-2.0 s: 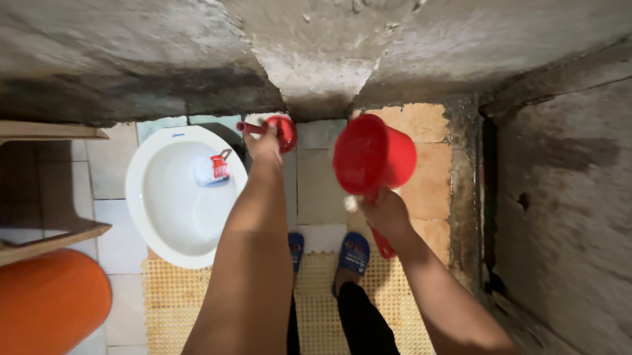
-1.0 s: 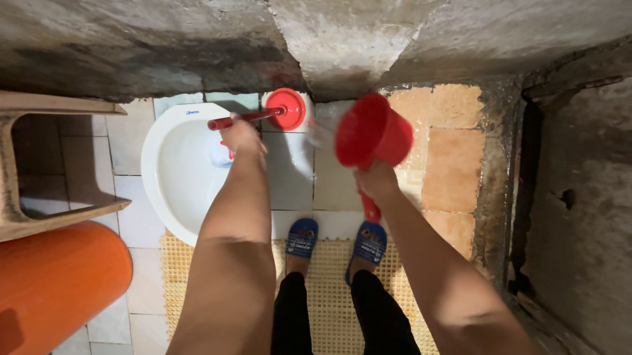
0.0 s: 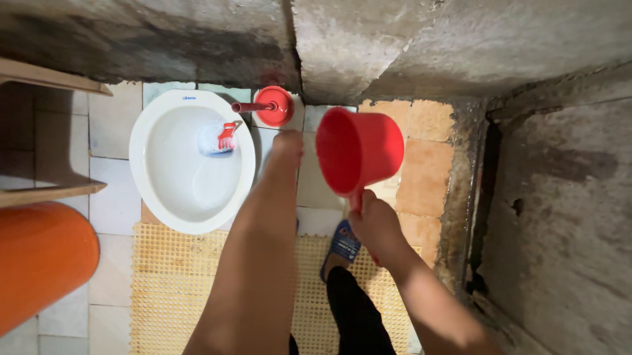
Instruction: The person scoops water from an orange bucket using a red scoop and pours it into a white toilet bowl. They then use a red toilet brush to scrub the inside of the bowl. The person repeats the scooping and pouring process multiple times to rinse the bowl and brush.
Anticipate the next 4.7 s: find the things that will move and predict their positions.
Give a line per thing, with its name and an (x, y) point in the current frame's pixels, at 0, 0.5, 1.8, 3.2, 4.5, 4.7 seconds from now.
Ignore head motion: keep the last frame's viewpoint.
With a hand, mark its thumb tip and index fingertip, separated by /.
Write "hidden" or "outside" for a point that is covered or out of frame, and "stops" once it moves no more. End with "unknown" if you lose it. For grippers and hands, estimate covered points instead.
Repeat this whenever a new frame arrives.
red water scoop: (358, 153) (366, 144) (262, 204) (9, 330) outside outside
red plunger: (263, 106) (259, 102) (298, 81) stops
left hand: (303, 133)/(301, 132) (252, 95)/(249, 97) (262, 190)/(261, 184) outside/(79, 340) outside outside
right hand: (356, 209)/(360, 205) (363, 200)/(363, 192) (279, 287)/(282, 277) outside outside outside

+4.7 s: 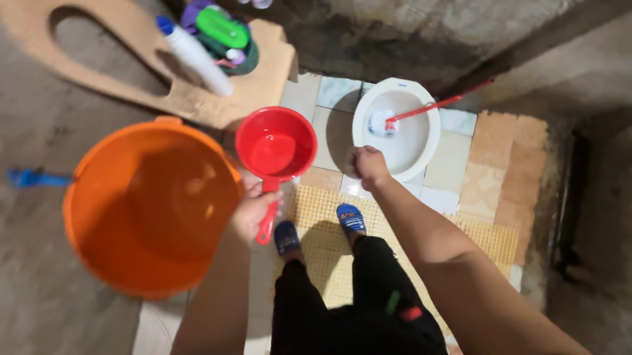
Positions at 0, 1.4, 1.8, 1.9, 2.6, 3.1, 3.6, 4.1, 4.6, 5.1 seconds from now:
red water scoop: (275, 147) (358, 108) (354, 112) (353, 111) (352, 109) (348, 113) (352, 109) (359, 110) stops
red toilet brush: (417, 112) (392, 120) (395, 114) (397, 120) (398, 119) (396, 106) (400, 114) (404, 113) (395, 117) (401, 114)
left hand: (279, 192)/(278, 185) (365, 141)/(360, 134) (362, 144)/(357, 141) (362, 144)/(354, 141) (362, 144)/(356, 141) (359, 149)/(352, 145) (361, 145)/(355, 140) (365, 145)/(357, 142) (365, 144)/(360, 141) (369, 141)/(363, 136)
right hand: (353, 147)/(353, 153) (403, 137)/(403, 137) (409, 134)/(409, 133) (405, 136)/(406, 133) (416, 143)/(413, 140) (407, 128)/(405, 127) (408, 128)/(411, 128) (414, 131)/(413, 130) (405, 131)/(405, 132) (411, 130)/(412, 135)

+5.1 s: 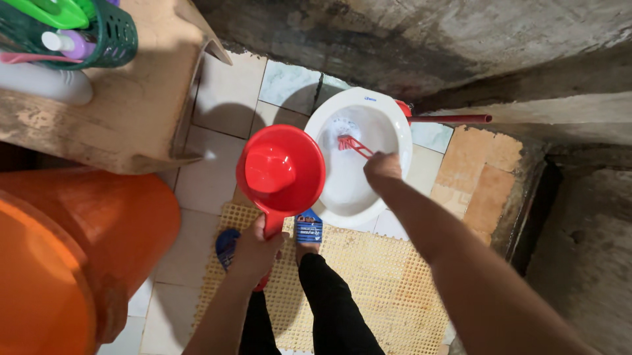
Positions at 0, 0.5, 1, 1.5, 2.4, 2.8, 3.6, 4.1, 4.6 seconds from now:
red water scoop: (280, 174) (291, 174) (304, 163) (310, 158) (308, 157) (295, 151) (299, 155) (299, 162) (298, 161)
red toilet brush: (358, 148) (370, 145) (367, 171) (354, 165) (352, 165) (347, 172) (340, 171) (372, 161) (349, 169)
left hand: (285, 235)/(280, 220) (293, 232)/(289, 205) (301, 224)/(297, 195) (307, 221)/(300, 191) (306, 222)/(296, 193) (293, 218)/(284, 191) (300, 217)/(288, 187) (298, 225)/(289, 193) (297, 223)/(286, 191)
right hand: (367, 174)/(368, 177) (384, 163)/(376, 161) (382, 227)/(382, 225) (366, 194)/(365, 185) (359, 198)/(357, 197) (356, 214)/(359, 205) (341, 206)/(340, 203) (380, 188)/(378, 180) (353, 207)/(356, 209)

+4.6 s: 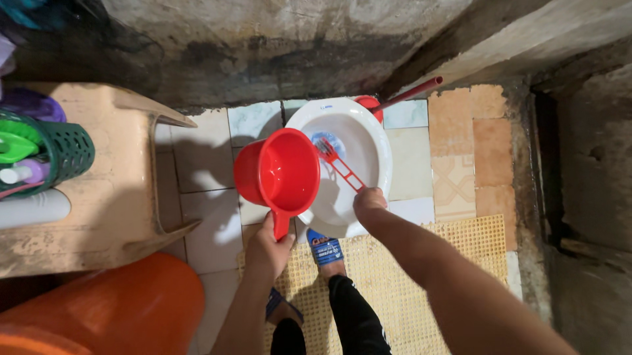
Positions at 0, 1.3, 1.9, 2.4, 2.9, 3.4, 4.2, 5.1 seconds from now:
red water scoop: (278, 176) (282, 175) (285, 173) (277, 179) (276, 182) (268, 190) (262, 230) (207, 304)
red toilet brush: (342, 168) (340, 174) (347, 171) (349, 168) (362, 163) (340, 160) (350, 193) (337, 193)
left hand: (294, 234)/(276, 207) (297, 232)/(284, 210) (297, 230)/(283, 207) (291, 237)/(277, 213) (292, 239)/(276, 218) (282, 249)/(268, 225) (269, 294)/(262, 256) outside/(221, 336)
right hand: (356, 203)/(360, 204) (358, 193)/(357, 191) (360, 199)/(359, 198) (380, 197)/(382, 201) (398, 202)/(401, 206) (337, 192)/(334, 184) (370, 232)/(372, 230) (304, 231)/(300, 229)

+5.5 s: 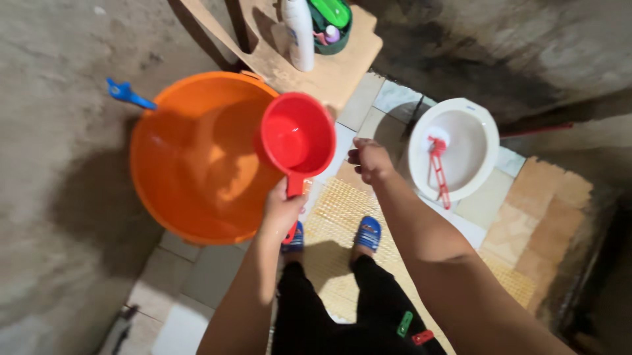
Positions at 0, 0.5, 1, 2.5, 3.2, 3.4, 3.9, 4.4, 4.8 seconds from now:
red water scoop: (295, 139) (238, 166) (254, 174) (494, 126) (481, 131) (471, 137) (501, 124) (560, 95) (550, 88)
red toilet brush: (439, 170) (439, 170) (439, 170) (439, 170) (442, 181) (435, 181) (451, 169) (471, 154) (476, 153)
left hand: (306, 196)/(302, 173) (252, 202)/(247, 194) (259, 203)/(259, 200) (457, 176)/(454, 158) (459, 165)/(450, 156) (449, 169)/(441, 160) (474, 165)/(467, 154) (512, 152)/(504, 140) (501, 139)/(493, 129)
right hand: (358, 138)/(354, 140) (325, 139)/(324, 142) (346, 155)/(343, 159) (473, 154)/(466, 150) (445, 183)/(456, 186) (441, 184)/(449, 185) (469, 163)/(469, 167) (487, 154)/(489, 154) (511, 154)/(510, 154)

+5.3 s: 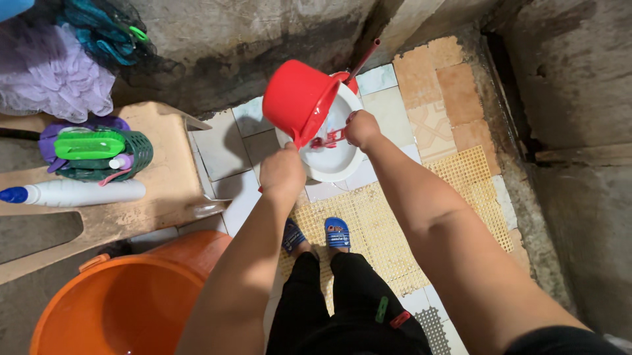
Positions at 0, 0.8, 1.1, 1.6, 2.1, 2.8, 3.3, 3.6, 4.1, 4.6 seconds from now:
red water scoop: (300, 104) (259, 124) (245, 160) (218, 199) (140, 270) (165, 272) (172, 265) (118, 295) (173, 248) (287, 175)
red toilet brush: (333, 138) (344, 159) (339, 176) (297, 198) (237, 216) (220, 209) (244, 197) (253, 203) (288, 210) (340, 188)
left hand: (292, 160)/(291, 154) (274, 188)/(271, 177) (268, 215)/(265, 203) (247, 247)/(243, 235) (180, 311)/(177, 302) (203, 289)/(203, 286) (195, 291)/(194, 283) (157, 338)/(151, 321) (197, 320)/(195, 298) (293, 246)/(287, 216)
right hand: (351, 134)/(349, 126) (362, 130)/(356, 130) (365, 137)/(358, 136) (341, 153)/(336, 147) (292, 176)/(289, 173) (276, 182)/(274, 175) (299, 177)/(299, 171) (306, 181)/(305, 173) (324, 171)/(323, 165) (338, 156)/(334, 154)

